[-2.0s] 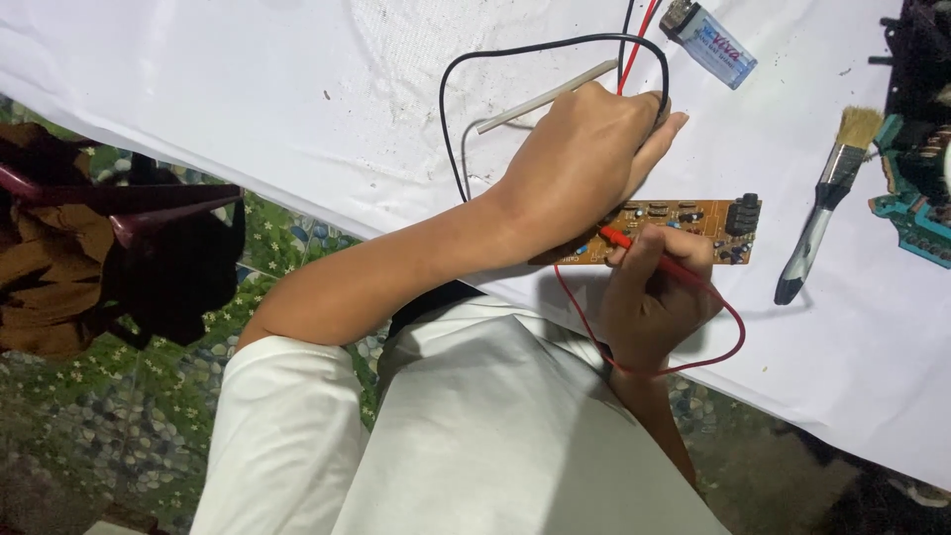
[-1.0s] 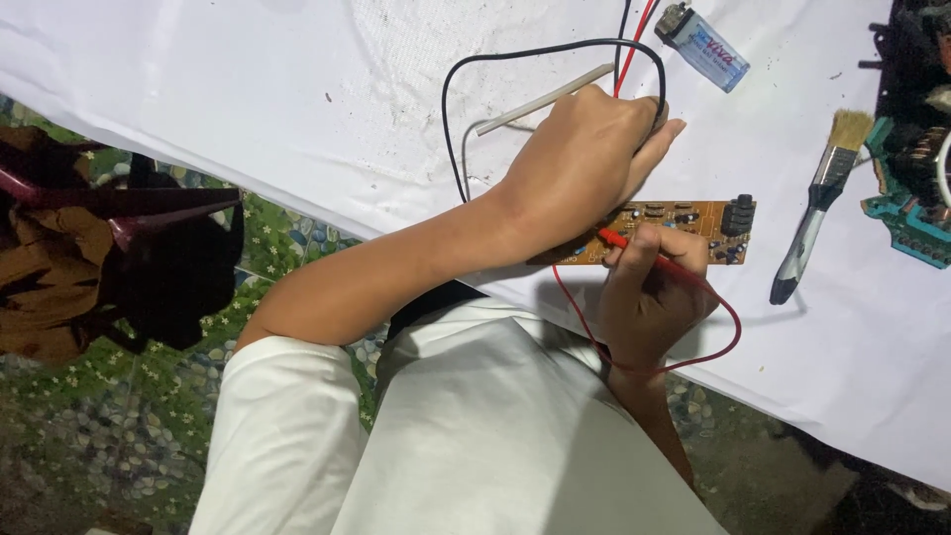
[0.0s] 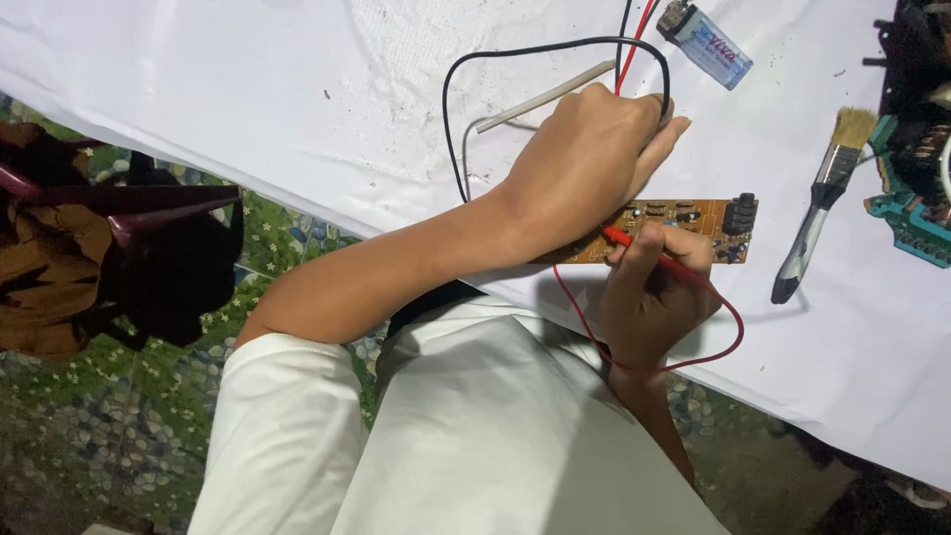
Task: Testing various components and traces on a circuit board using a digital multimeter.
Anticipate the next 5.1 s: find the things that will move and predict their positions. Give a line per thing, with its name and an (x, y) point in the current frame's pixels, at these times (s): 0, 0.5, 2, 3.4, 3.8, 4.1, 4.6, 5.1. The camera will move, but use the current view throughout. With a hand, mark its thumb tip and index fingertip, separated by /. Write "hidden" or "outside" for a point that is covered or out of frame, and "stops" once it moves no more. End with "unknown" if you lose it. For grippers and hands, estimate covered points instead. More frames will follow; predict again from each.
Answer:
black multimeter probe: (654, 135) (647, 134) (649, 137) (629, 151) (634, 150) (641, 152) stops
left hand: (680, 123)/(620, 152) (673, 121)/(612, 152) (683, 124)/(621, 153) (662, 144)/(607, 170) (665, 146)/(612, 169) (676, 146)/(627, 169) stops

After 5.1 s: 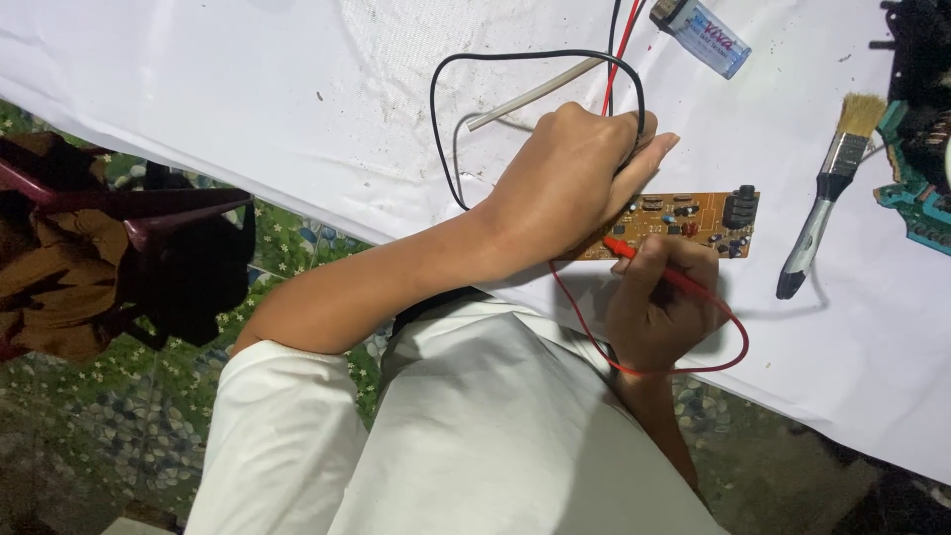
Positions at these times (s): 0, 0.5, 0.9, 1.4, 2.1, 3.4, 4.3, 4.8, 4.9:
black multimeter probe: (633, 150) (632, 152) (629, 161) (604, 181) (546, 209) (555, 210) (553, 213) (562, 213) (563, 212)
left hand: (670, 140)/(615, 171) (673, 143)/(610, 173) (670, 151)/(616, 176) (652, 159)/(594, 188) (583, 170)/(556, 222) (592, 171)/(568, 223) (594, 171)/(569, 224) (602, 176)/(581, 224) (606, 177)/(580, 224)

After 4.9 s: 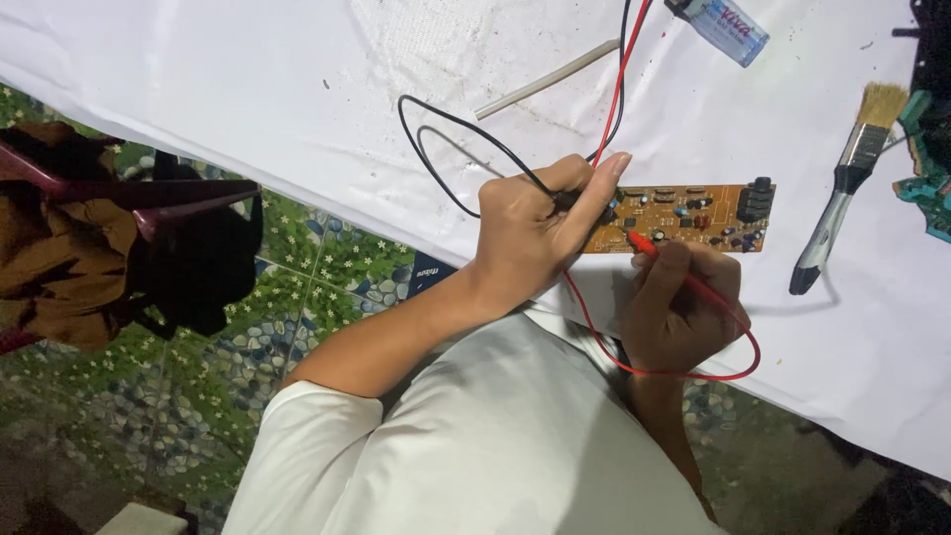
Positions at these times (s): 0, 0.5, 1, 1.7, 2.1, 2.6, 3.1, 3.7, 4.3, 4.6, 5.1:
red multimeter probe: (685, 276) (685, 278) (687, 278) (694, 283) (701, 292) (702, 280) (710, 274) (697, 271) (694, 266) (694, 266) (701, 260)
left hand: (618, 166)/(591, 214) (622, 170)/(595, 221) (624, 165)/(598, 215) (628, 163)/(600, 214) (628, 163)/(602, 217) (629, 177)/(598, 229) (625, 184)/(585, 224) (625, 167)/(602, 205) (636, 171)/(620, 194) (634, 161)/(614, 196) (649, 153)/(621, 195)
right hand: (679, 243)/(664, 251) (680, 244)/(668, 252) (684, 240)/(673, 249) (696, 249)/(680, 251) (705, 255)/(688, 267) (705, 246)/(686, 256) (712, 245)/(692, 261) (694, 241)/(678, 245) (681, 239)/(674, 239) (684, 240)/(678, 240) (694, 232)/(681, 238)

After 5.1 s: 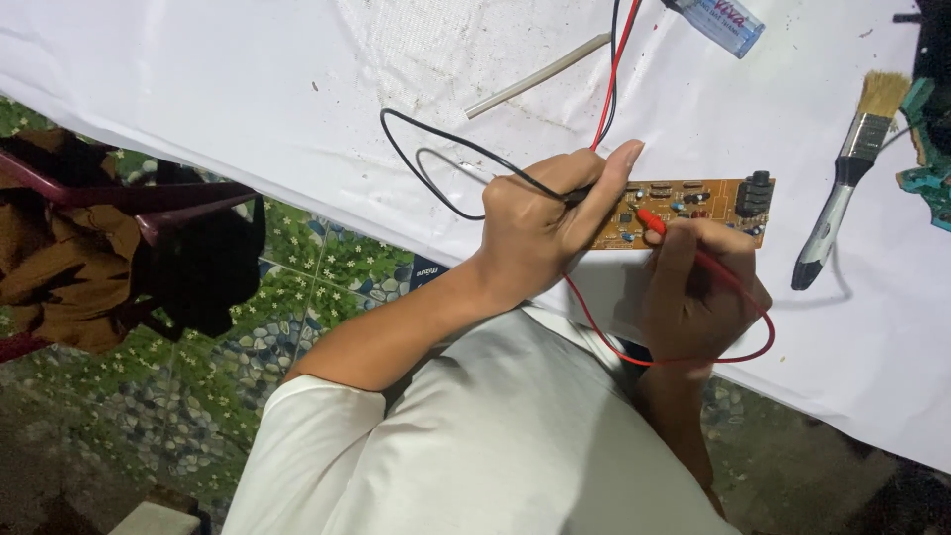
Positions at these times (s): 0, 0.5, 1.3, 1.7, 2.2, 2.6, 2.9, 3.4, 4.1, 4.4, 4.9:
black multimeter probe: (581, 195) (611, 186) (620, 181) (619, 179) (621, 182) (626, 189) (619, 184) (609, 178) stops
left hand: (638, 149)/(611, 192) (663, 143)/(622, 196) (671, 143)/(629, 193) (655, 150)/(662, 128) (660, 152)/(656, 139) (659, 153)/(673, 121) (673, 149)/(609, 196) (655, 150)/(658, 128) (656, 153)/(654, 137) (660, 151)/(654, 142) (655, 151)/(665, 119)

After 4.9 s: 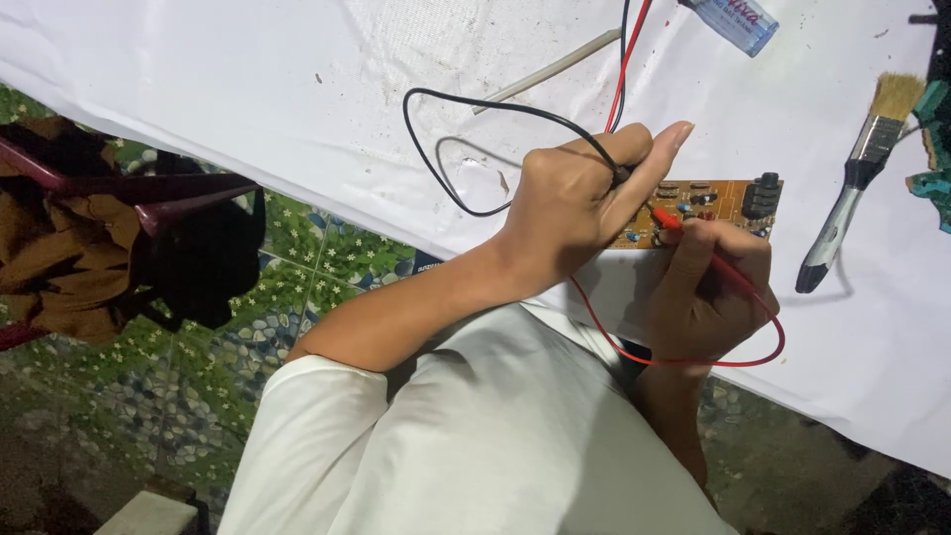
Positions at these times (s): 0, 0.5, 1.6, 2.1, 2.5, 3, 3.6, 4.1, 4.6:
left hand: (663, 150)/(673, 117) (668, 150)/(644, 159) (657, 161)/(600, 198) (677, 153)/(616, 189) (684, 154)/(635, 189) (683, 140)/(639, 188) (681, 138)/(640, 188) (680, 129)/(639, 185) (680, 130)/(641, 184)

